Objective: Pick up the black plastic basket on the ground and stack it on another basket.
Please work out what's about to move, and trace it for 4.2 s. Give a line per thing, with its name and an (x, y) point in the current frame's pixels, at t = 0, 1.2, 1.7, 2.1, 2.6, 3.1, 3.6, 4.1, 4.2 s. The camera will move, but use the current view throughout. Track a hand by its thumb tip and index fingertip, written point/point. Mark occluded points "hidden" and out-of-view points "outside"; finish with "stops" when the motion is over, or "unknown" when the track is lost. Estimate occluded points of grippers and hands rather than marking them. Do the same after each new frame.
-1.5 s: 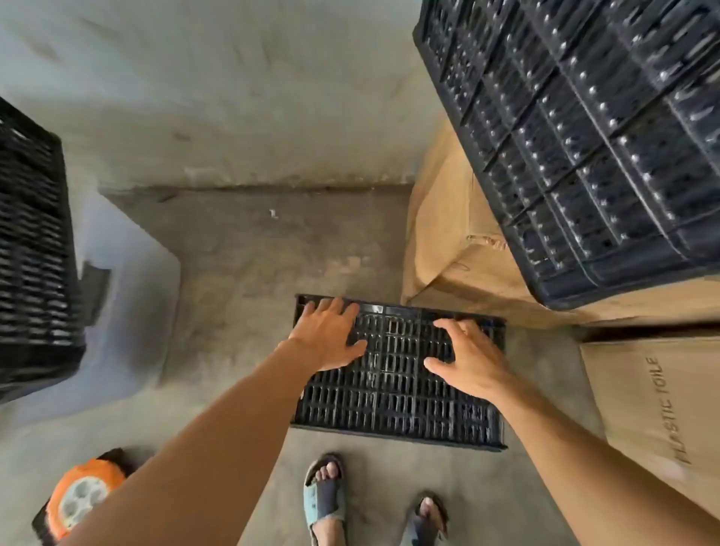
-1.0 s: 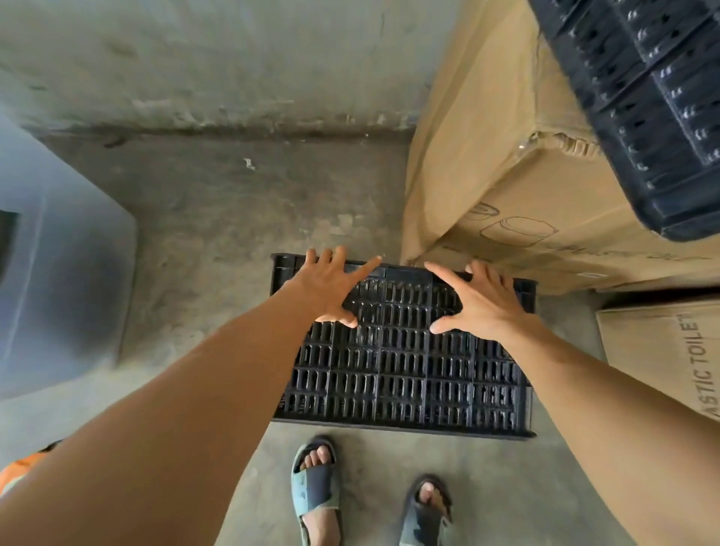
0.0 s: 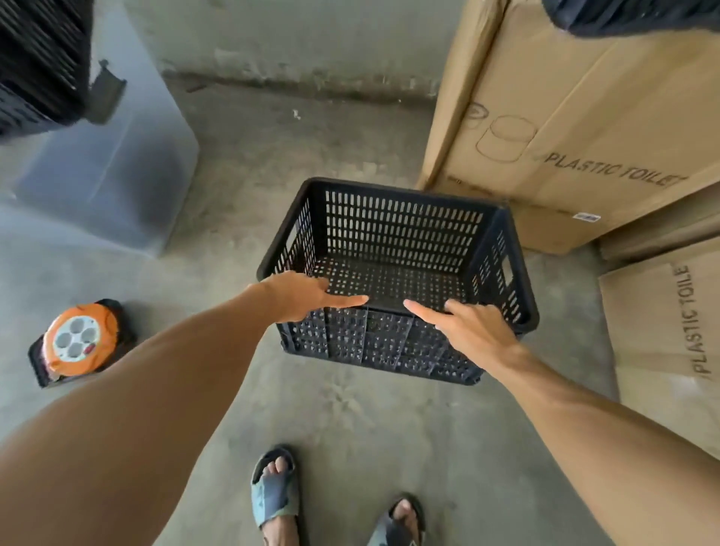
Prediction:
black plastic basket: (396, 279) (392, 313) (385, 300) stops
black plastic basket: (39, 62) (39, 62) (39, 62) (39, 62) (39, 62) (32, 28) outside (7, 130) (17, 141)
left hand: (303, 294)/(373, 297) (260, 364)/(264, 313) (292, 361)/(284, 325) (255, 379)/(240, 323) outside outside outside outside outside
right hand: (459, 321)/(406, 293) (493, 370)/(504, 329) (451, 355)/(467, 328) (379, 332)/(405, 288) outside outside outside outside outside

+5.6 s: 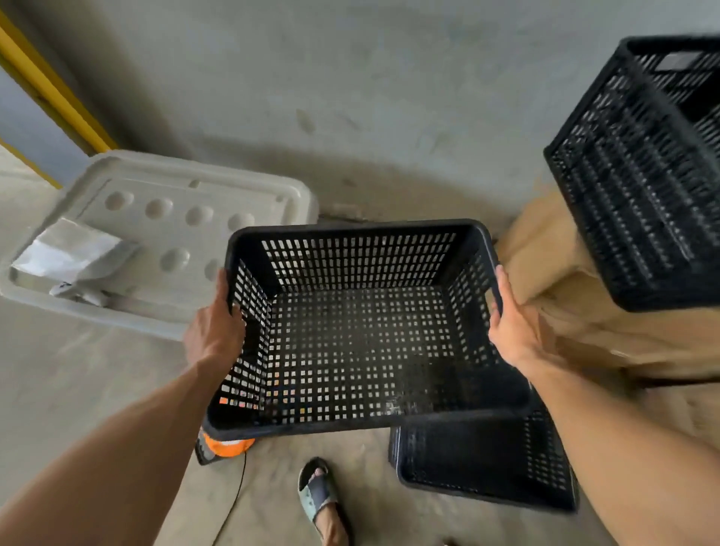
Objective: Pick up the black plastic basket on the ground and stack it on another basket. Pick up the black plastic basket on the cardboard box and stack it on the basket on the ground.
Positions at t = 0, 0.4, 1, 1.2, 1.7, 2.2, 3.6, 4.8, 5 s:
black plastic basket: (366, 329) (466, 391) (496, 413) (496, 424) (491, 422) (505, 427) (498, 395) stops
black plastic basket: (644, 175) (644, 175) (644, 175) (644, 175) (644, 175) (644, 175) (644, 175) (644, 175) (629, 196)
left hand: (231, 308)/(222, 265) (383, 349)/(375, 312) (424, 394)/(421, 360) (422, 408)/(416, 376) (419, 403)/(411, 374) (426, 406)/(418, 376) (443, 406)/(428, 372) outside (718, 221)/outside
right hand: (496, 313)/(505, 265) (631, 431)/(659, 390) (637, 457)/(659, 424) (637, 461)/(655, 427) (633, 458)/(653, 428) (638, 459)/(657, 427) (627, 443)/(659, 419) outside outside

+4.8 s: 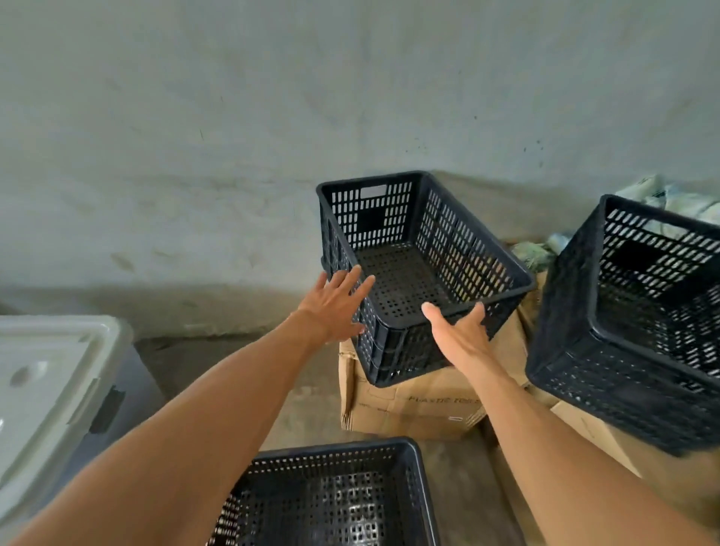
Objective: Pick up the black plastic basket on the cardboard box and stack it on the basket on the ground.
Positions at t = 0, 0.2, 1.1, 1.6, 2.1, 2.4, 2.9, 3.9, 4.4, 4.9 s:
black plastic basket: (414, 270) (411, 267) (429, 303) (424, 303) (415, 315) (397, 374) (341, 483) (324, 482) (327, 476) (330, 482)
left hand: (366, 324)/(372, 271) (369, 306)/(375, 279) (368, 273)/(356, 241) (326, 253)/(320, 222) (298, 294)/(294, 252) (252, 345)/(251, 295) (164, 487)/(160, 433) outside/(114, 523) outside/(106, 531) outside/(117, 495)
right hand: (428, 306)/(482, 301) (418, 310)/(478, 290) (517, 290)/(541, 261) (528, 284)/(540, 257) (543, 312)/(557, 274) (552, 402)/(572, 352) (473, 512)/(483, 455) (467, 527)/(475, 470) (462, 524)/(470, 469) (446, 495)/(474, 448)

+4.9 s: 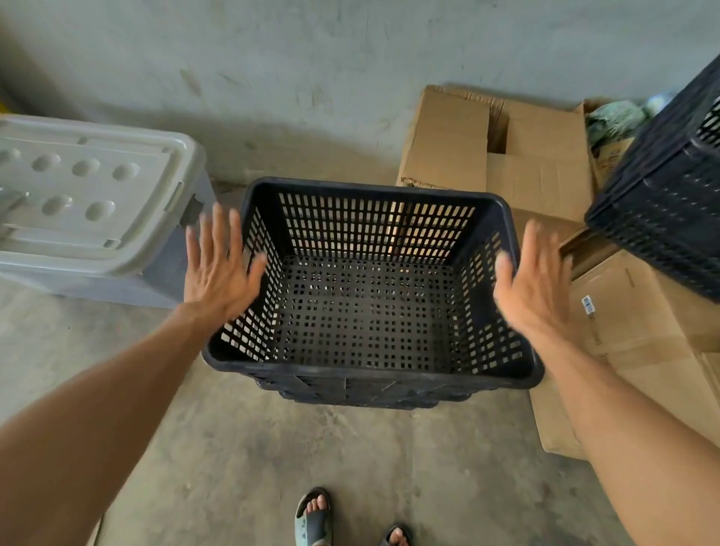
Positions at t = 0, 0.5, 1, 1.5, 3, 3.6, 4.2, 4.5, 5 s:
black plastic basket: (666, 186) (666, 186) (666, 186) (666, 186) (710, 125) (691, 137) outside outside (504, 147)
left hand: (267, 246)/(232, 204) (276, 258)/(248, 216) (311, 263)/(296, 214) (562, 172)/(547, 128) (567, 99)/(545, 76) (545, 96)/(563, 47) (572, 51)/outside outside (302, 21)/outside
right hand: (499, 252)/(534, 222) (491, 278)/(524, 249) (515, 287)/(535, 265) outside (683, 140)/(688, 140) outside outside outside outside

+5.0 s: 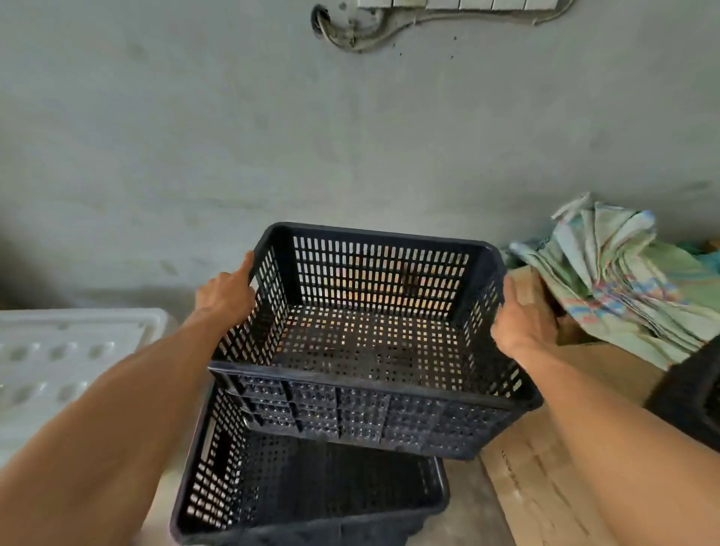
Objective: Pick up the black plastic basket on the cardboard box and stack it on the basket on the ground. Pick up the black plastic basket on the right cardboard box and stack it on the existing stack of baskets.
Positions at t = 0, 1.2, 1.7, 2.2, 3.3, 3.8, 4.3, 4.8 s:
black plastic basket: (377, 338) (321, 381) stops
black plastic basket: (692, 394) (692, 394) (692, 394) (692, 394) (692, 394) (692, 394) (692, 394) (703, 441)
left hand: (246, 286)/(249, 249) (151, 370)/(152, 323) (161, 368)/(152, 320) (201, 370)/(164, 316) (334, 341)/(316, 304) (599, 352)/(573, 327) outside (648, 395)/(647, 384)
right hand: (500, 320)/(509, 274) (445, 347)/(449, 304) (442, 343)/(452, 317) (431, 345)/(463, 312) (521, 368)/(533, 347) outside outside (713, 462)/outside

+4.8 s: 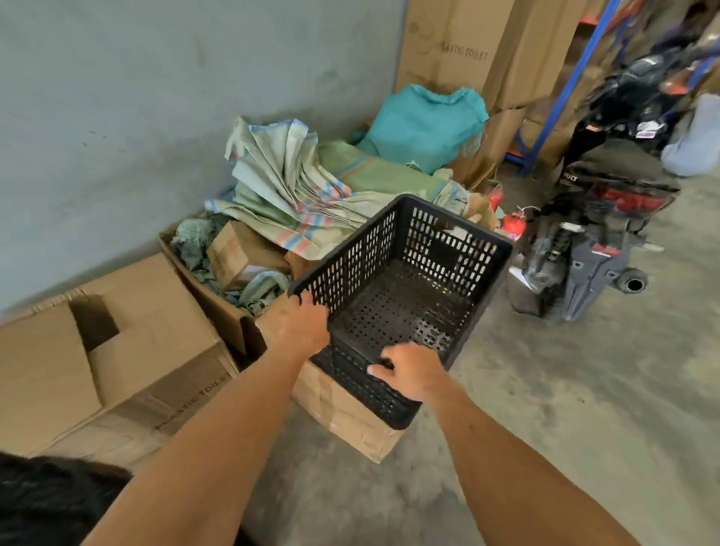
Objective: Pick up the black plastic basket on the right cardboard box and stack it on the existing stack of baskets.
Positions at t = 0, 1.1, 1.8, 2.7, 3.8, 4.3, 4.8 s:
black plastic basket: (399, 304) (350, 303) (340, 278) outside hidden outside hidden
left hand: (321, 328)/(322, 313) (249, 284)/(227, 258) (216, 260)/(198, 227) outside unknown
right hand: (369, 365)/(390, 373) (436, 278)/(447, 249) (446, 242)/(456, 210) (211, 111)/outside unknown

